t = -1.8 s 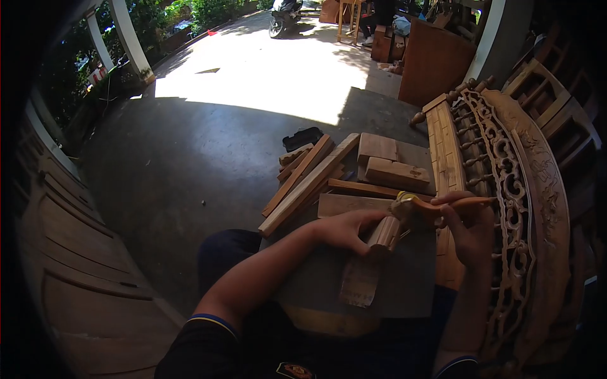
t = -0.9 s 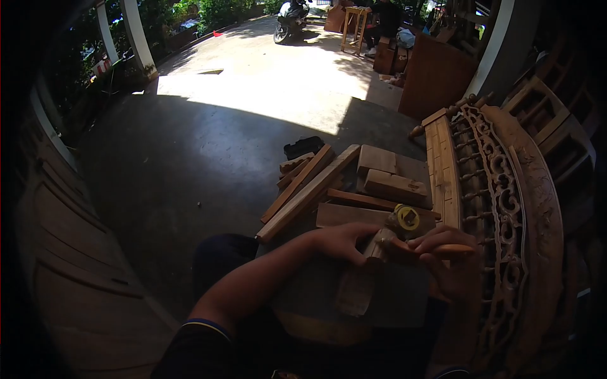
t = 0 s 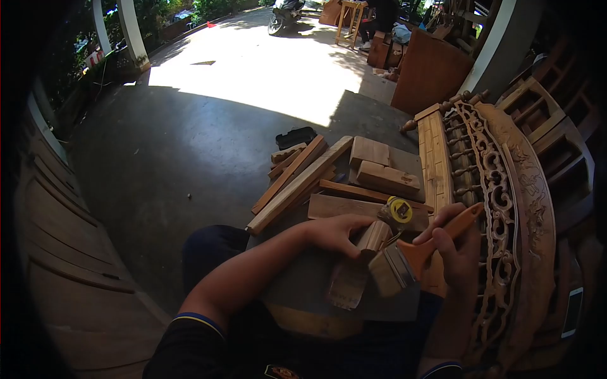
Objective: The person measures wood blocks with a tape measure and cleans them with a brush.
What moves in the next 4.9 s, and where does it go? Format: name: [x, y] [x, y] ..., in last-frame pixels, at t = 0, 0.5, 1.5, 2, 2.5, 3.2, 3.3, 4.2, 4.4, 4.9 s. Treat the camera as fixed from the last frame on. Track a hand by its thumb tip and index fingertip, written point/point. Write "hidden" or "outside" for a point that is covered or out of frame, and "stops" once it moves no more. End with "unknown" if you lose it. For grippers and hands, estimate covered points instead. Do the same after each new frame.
small wood block: [374, 239] [374, 239] [374, 240] [371, 239] [372, 239] [372, 242] [370, 241] [375, 243] [367, 248] [375, 255]
orange-handled paintbrush: [415, 256] [419, 217] [432, 213] [421, 240] [414, 259] [424, 222] [416, 232] [410, 268] [418, 241] [418, 230]
left hand: [358, 261]/[384, 225] [357, 263]/[384, 225] [358, 260]/[382, 224] [358, 263]/[382, 226] [358, 263]/[383, 224] [356, 259]/[382, 225] [355, 259]/[383, 225] [367, 265]/[390, 237] [367, 268]/[385, 244] [364, 268]/[388, 242]
right hand: [433, 230]/[438, 221] [414, 223]/[428, 217] [434, 211]/[438, 214] [434, 227]/[438, 229] [432, 251]/[434, 252] [432, 213]/[434, 214] [417, 235]/[421, 232] [432, 247]/[431, 243] [436, 233]/[433, 231] [429, 231]/[432, 229]

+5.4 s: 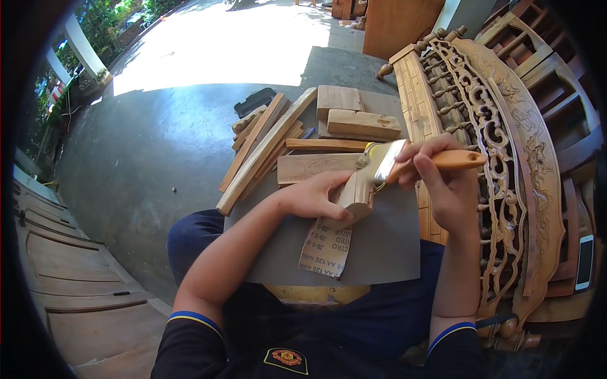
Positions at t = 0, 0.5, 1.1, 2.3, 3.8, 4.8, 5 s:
small wood block: [356, 197] [350, 199] [338, 185] [321, 164] [328, 155] [326, 154] [322, 157]
orange-handled paintbrush: [404, 164] [405, 202] [378, 182] [371, 186] [392, 143] [371, 187] [395, 137]
left hand: [349, 221]/[368, 188] [360, 177]/[365, 181] [339, 149]/[363, 172] [314, 136]/[348, 147] [317, 124]/[344, 133] [326, 136]/[349, 141] [317, 132]/[348, 143]
right hand: [414, 163]/[416, 165] [439, 177]/[426, 170] [392, 183]/[397, 177] [395, 184]/[391, 180] [414, 147]/[417, 148] [392, 197]/[401, 189] [394, 157]/[404, 158]

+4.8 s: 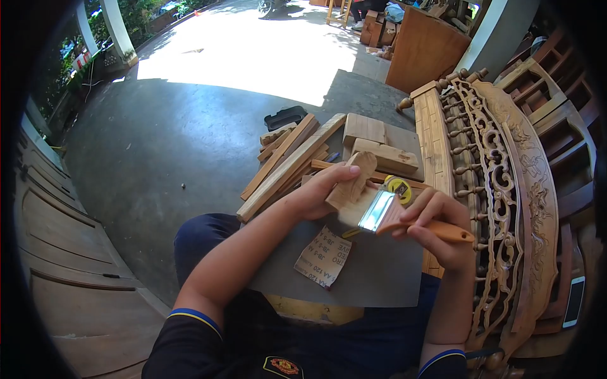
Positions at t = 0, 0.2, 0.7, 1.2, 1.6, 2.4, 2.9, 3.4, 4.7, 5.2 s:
small wood block: [352, 181] [348, 183] [348, 182] [347, 185] [353, 178] [346, 189] [347, 177] [345, 186] [358, 228] [369, 247]
orange-handled paintbrush: [395, 217] [421, 176] [380, 232] [404, 192] [385, 221] [409, 188] [375, 230] [368, 248] [427, 201] [445, 186]
left hand: [357, 165]/[373, 171] [349, 159]/[372, 173] [347, 155]/[367, 171] [349, 157]/[368, 173] [353, 160]/[370, 178] [345, 151]/[371, 170] [342, 149]/[367, 168] [339, 148]/[367, 167] [377, 249]/[383, 204] [364, 263]/[386, 226]
right hand: [412, 229]/[420, 222] [418, 194]/[425, 195] [402, 250]/[405, 258] [414, 212]/[409, 227] [409, 242]/[408, 252] [404, 207]/[407, 217] [367, 276]/[382, 273] [355, 275]/[370, 277] [469, 183]/[459, 204] [480, 166]/[464, 171]

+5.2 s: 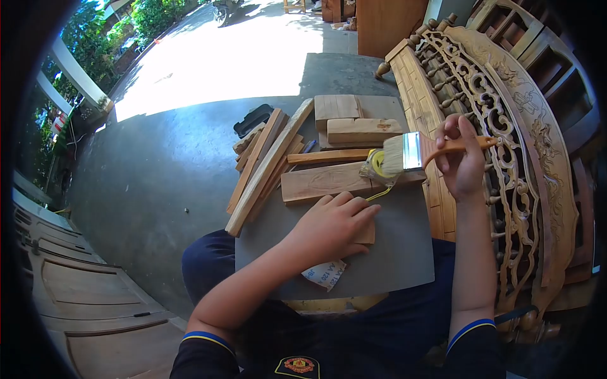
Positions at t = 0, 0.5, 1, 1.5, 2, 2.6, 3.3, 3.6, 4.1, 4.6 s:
small wood block: [364, 232] [347, 226] [345, 228] [337, 212] [336, 215] [348, 222] [348, 222] [348, 222] [341, 215] [344, 215]
orange-handled paintbrush: [428, 150] [409, 210] [408, 213] [401, 270] stops
yellow tape measure: [377, 165] [377, 165] [377, 165] [381, 166] [379, 174] [375, 200] [400, 199] [399, 218] [370, 202] [360, 197]
left hand: [363, 250]/[378, 206] [322, 200]/[317, 181] [334, 248]/[338, 209] [331, 233]/[323, 198] [341, 215]/[334, 189] [314, 215]/[312, 213] [318, 203]/[316, 203] [333, 212]/[330, 207] [325, 210]/[322, 204] [317, 209]/[315, 204]
right hand: [466, 116]/[449, 126] [405, 172]/[410, 169] [407, 184]/[418, 165] [384, 179]/[396, 161] [364, 191]/[382, 155] [373, 214]/[364, 189] [398, 198]/[393, 178] [407, 231]/[407, 210] [374, 218]/[363, 193] [342, 211]/[368, 189]

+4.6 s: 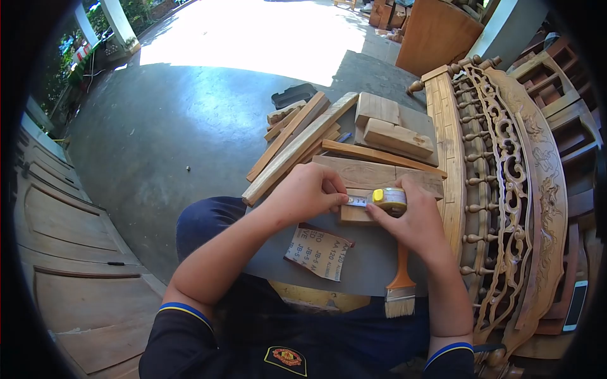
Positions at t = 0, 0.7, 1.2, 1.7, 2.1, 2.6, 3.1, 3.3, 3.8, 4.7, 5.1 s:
yellow tape measure: [389, 199] [421, 196] [412, 194] [412, 202] [410, 219] [412, 222] [410, 224] [408, 226] [408, 217] [397, 217] [396, 217]
left hand: [344, 199]/[341, 194] [346, 199]/[341, 198] [345, 197]/[342, 195] [345, 202]/[339, 197] [342, 219]/[337, 215] [345, 230]/[340, 225] [342, 228]/[341, 220] [342, 228]/[339, 219] [339, 220]/[338, 213] [339, 203]/[341, 199] [343, 205]/[343, 204]
right hand: [370, 207]/[397, 194] [409, 207]/[422, 191] [402, 206]/[406, 187] [403, 215]/[405, 198] [404, 231]/[403, 212] [407, 235]/[406, 216] [404, 235]/[404, 217] [400, 237]/[401, 216] [396, 236]/[401, 216] [382, 232]/[394, 213] [381, 233]/[393, 214]

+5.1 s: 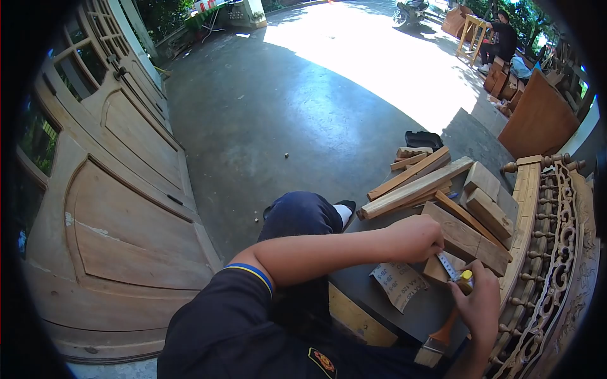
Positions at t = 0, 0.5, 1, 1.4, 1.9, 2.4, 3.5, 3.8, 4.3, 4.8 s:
small wood block: [442, 268] [442, 268] [442, 268] [442, 268] [442, 268] [442, 268] [452, 263] [456, 257] [471, 257] [471, 257]
yellow tape measure: [467, 279] [467, 280] [467, 291] [467, 290] [461, 293] [463, 293] [473, 275] [469, 274] [470, 275] [491, 286]
left hand: [437, 251]/[435, 250] [438, 256]/[435, 250] [439, 257]/[438, 250] [439, 258]/[438, 250] [439, 257]/[437, 249] [440, 257]/[439, 249] [450, 256]/[450, 251] [454, 243]/[457, 238] [458, 265]/[450, 264] [437, 249]/[424, 250]
right hand: [452, 286]/[468, 274] [453, 288]/[470, 275] [458, 299]/[475, 285] [459, 298]/[475, 286] [464, 297]/[469, 283] [459, 299]/[472, 288] [465, 280]/[479, 267] [460, 279]/[473, 267] [461, 278]/[476, 264] [479, 294]/[492, 281]

